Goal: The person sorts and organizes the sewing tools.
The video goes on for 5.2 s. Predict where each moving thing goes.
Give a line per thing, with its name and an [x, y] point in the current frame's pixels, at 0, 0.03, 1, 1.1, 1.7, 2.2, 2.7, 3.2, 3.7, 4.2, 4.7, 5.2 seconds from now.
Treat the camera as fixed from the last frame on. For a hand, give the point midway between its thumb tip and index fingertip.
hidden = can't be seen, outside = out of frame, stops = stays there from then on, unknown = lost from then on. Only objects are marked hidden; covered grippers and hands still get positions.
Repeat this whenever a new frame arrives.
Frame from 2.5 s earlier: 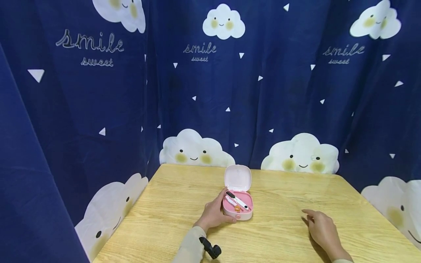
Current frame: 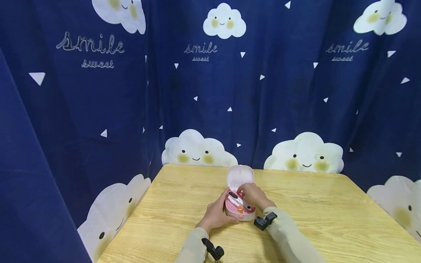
left hand: [236, 202] [236, 202] [235, 203] [236, 202] [225, 187] [221, 170] [227, 166] [228, 167] [229, 171] [231, 173] [234, 175] [234, 180]
right hand: [243, 195] [243, 195] [241, 195] [241, 195] [252, 183] [261, 171] [256, 168] [256, 169] [257, 170] [255, 171] [253, 175] [253, 180]

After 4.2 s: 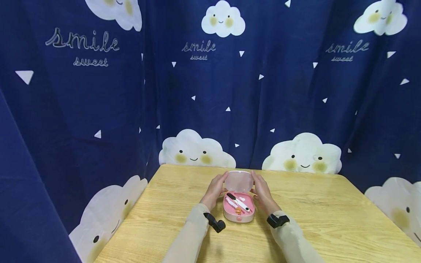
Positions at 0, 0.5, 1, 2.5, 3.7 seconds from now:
left hand: [230, 175] [232, 177] [232, 181] [232, 201] [232, 203]
right hand: [253, 172] [251, 176] [251, 181] [250, 202] [250, 203]

